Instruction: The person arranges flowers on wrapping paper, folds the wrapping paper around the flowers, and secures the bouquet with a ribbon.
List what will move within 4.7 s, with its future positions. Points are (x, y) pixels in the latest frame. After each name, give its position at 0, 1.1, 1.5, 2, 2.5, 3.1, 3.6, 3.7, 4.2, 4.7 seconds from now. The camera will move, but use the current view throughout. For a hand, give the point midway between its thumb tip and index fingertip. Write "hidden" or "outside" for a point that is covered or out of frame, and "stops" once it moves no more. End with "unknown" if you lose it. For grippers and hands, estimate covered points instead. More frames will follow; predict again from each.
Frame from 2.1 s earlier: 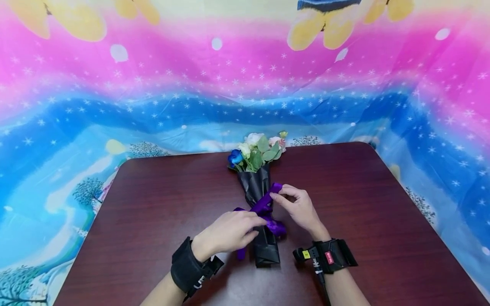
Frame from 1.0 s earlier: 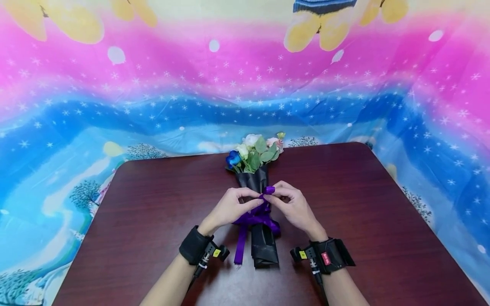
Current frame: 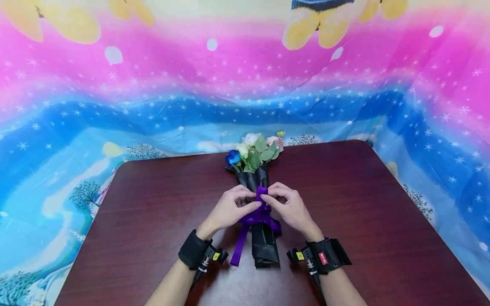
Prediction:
left hand: (261, 203) (253, 207) (251, 206) stops
right hand: (263, 198) (272, 219) (279, 216) (286, 202) (298, 194) (311, 180) (315, 192) (312, 195) (270, 218) (267, 221)

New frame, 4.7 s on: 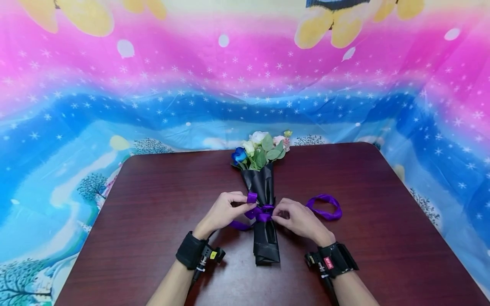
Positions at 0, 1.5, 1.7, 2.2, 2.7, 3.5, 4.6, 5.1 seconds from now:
left hand: (255, 206) (254, 208) (254, 209) (254, 209) (252, 209) (252, 209) (246, 213) (244, 211)
right hand: (273, 219) (273, 202) (270, 205) (272, 204) (273, 209) (273, 210) (285, 198) (299, 192)

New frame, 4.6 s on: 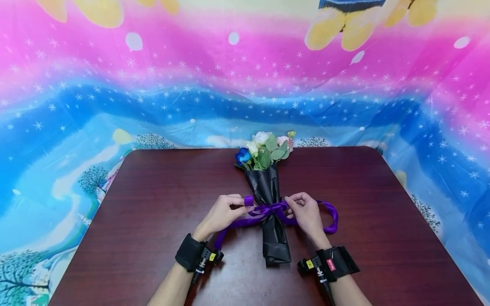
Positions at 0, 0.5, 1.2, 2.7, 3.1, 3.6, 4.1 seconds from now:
left hand: (250, 213) (248, 211) (238, 203) (237, 203) (237, 203) (235, 204) (233, 205)
right hand: (288, 199) (302, 194) (315, 199) (301, 200) (293, 211) (311, 198) (318, 195)

